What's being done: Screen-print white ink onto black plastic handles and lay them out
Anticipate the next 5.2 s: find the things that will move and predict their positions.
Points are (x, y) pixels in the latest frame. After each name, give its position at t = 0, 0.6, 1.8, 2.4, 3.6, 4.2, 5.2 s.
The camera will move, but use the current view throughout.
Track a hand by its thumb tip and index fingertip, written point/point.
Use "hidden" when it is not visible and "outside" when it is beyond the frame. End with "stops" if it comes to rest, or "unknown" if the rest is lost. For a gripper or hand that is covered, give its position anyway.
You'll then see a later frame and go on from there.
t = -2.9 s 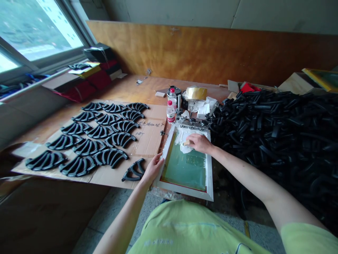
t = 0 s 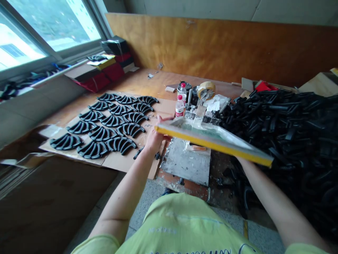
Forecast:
screen-printing frame with green mesh: (203, 137) (191, 155) (204, 135) (206, 121) stops
small wooden squeegee: (200, 114) (200, 129) (201, 112) stops
bunch of black plastic handles: (151, 153) (151, 153) (151, 153) (151, 153) (151, 153) (133, 141) (159, 98)
black plastic handle: (145, 159) (145, 159) (145, 159) (145, 159) (145, 159) (116, 140) (149, 92)
black plastic handle: (138, 153) (138, 153) (138, 153) (138, 153) (138, 153) (134, 152) (157, 101)
black plastic handle: hidden hidden hidden (171, 156) (136, 159) (131, 157) (155, 104)
left hand: (163, 119)/(173, 121) (170, 153)/(170, 149) (167, 122)/(172, 122) (170, 154)/(174, 157) (146, 161)/(143, 157) (145, 154)/(143, 152) (163, 103)/(163, 105)

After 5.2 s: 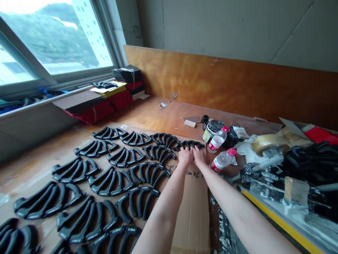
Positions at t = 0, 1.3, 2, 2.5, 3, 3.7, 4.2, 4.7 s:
screen-printing frame with green mesh: (290, 222) outside outside outside hidden hidden hidden hidden
small wooden squeegee: (296, 193) (296, 193) outside outside hidden hidden hidden hidden
bunch of black plastic handles: (192, 145) (218, 163) stops
left hand: (192, 149)/(190, 149) outside outside outside unknown
right hand: (192, 154)/(191, 149) outside outside/(303, 252) outside outside outside outside outside/(329, 249)

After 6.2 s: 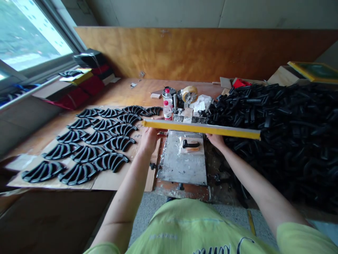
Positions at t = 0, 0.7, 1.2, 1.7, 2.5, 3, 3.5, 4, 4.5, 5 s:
screen-printing frame with green mesh: (195, 128) (195, 122) (195, 122) (191, 145) (187, 157) (188, 155) (195, 122) (195, 122) (195, 122) (192, 143)
small wooden squeegee: (188, 114) (188, 114) (188, 114) (188, 114) (188, 140) (188, 121) (191, 113) stops
black plastic handle: (191, 145) (139, 163) (143, 162) stops
black plastic handle: hidden (215, 149) (193, 143) hidden hidden hidden (190, 144) (138, 167) (143, 169) (141, 168)
left hand: (155, 119)/(163, 121) (143, 160)/(146, 171) (151, 137)/(152, 143) (154, 132)/(164, 134) (166, 157)/(165, 153) (161, 148)/(163, 145) (167, 131)/(173, 133) (142, 167)/(148, 171) (149, 152)/(148, 161) (154, 132)/(163, 133)

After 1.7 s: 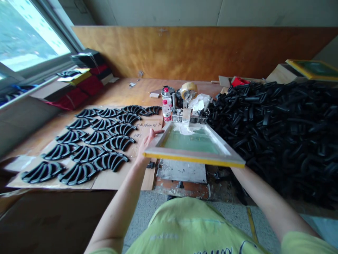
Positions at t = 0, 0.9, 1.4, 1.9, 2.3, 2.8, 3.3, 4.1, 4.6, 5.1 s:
screen-printing frame with green mesh: (190, 143) (187, 155) (187, 154) (193, 120) (193, 120) (193, 120) (191, 141) (186, 155) (187, 155) (195, 122)
small wooden squeegee: (186, 116) (186, 138) (187, 119) (189, 112) (189, 112) (189, 112) (189, 112) (187, 142) (186, 125) (189, 112)
black plastic handle: hidden hidden hidden (189, 142) (138, 166) (143, 168) (141, 167) (138, 166) stops
black plastic handle: hidden hidden hidden hidden hidden (199, 141) hidden hidden hidden (188, 143)
left hand: (153, 131)/(163, 133) (165, 156)/(164, 152) (160, 147)/(163, 144) (166, 130)/(172, 132) (142, 166)/(148, 170) (148, 152)/(148, 160) (153, 130)/(162, 132) (165, 157)/(163, 152) (164, 155)/(162, 150) (154, 117)/(163, 118)
right hand: (208, 139)/(204, 138) (189, 141)/(188, 143) (191, 121)/(189, 112) (193, 145)/(192, 143) (217, 147)/(214, 149) (201, 145)/(199, 141) (205, 140)/(200, 138) (191, 143)/(190, 144) (186, 130)/(183, 121) (198, 142)/(197, 137)

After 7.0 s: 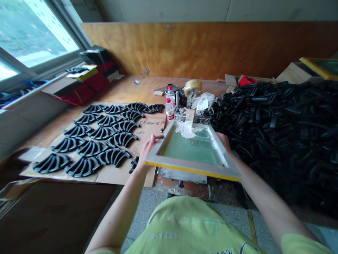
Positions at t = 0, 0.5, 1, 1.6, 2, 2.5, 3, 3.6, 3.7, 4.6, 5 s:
screen-printing frame with green mesh: (190, 148) (187, 155) (187, 155) (190, 152) (199, 120) stops
small wooden squeegee: (190, 116) (190, 126) (188, 140) (192, 111) stops
black plastic handle: (150, 154) (150, 154) (150, 154) (150, 154) (150, 154) (150, 154) (149, 154) (148, 150) (148, 150) (150, 149) (155, 125)
black plastic handle: (144, 158) (144, 158) (144, 158) (144, 158) (144, 158) (144, 158) (143, 159) (141, 156) (141, 156) (144, 154) (148, 125)
black plastic handle: (138, 163) (138, 163) (138, 163) (138, 163) (138, 163) (138, 163) (135, 165) (134, 163) (134, 163) (135, 158) (139, 126)
black plastic handle: (133, 167) (133, 167) (133, 167) (133, 167) (133, 167) (133, 167) (133, 167) (132, 169) (132, 170) (131, 163) (135, 130)
black plastic handle: hidden hidden hidden hidden (191, 143) (150, 168) (132, 179) (129, 178) (129, 178) (126, 171) (131, 134)
left hand: (156, 136)/(163, 137) (166, 155)/(165, 151) (166, 156)/(167, 153) (159, 143)/(163, 141) (158, 118)/(165, 119) (145, 168)/(152, 171) (136, 177)/(141, 181) (142, 170)/(138, 168) (142, 170)/(138, 167) (140, 163)/(138, 164) (141, 133)/(141, 133)

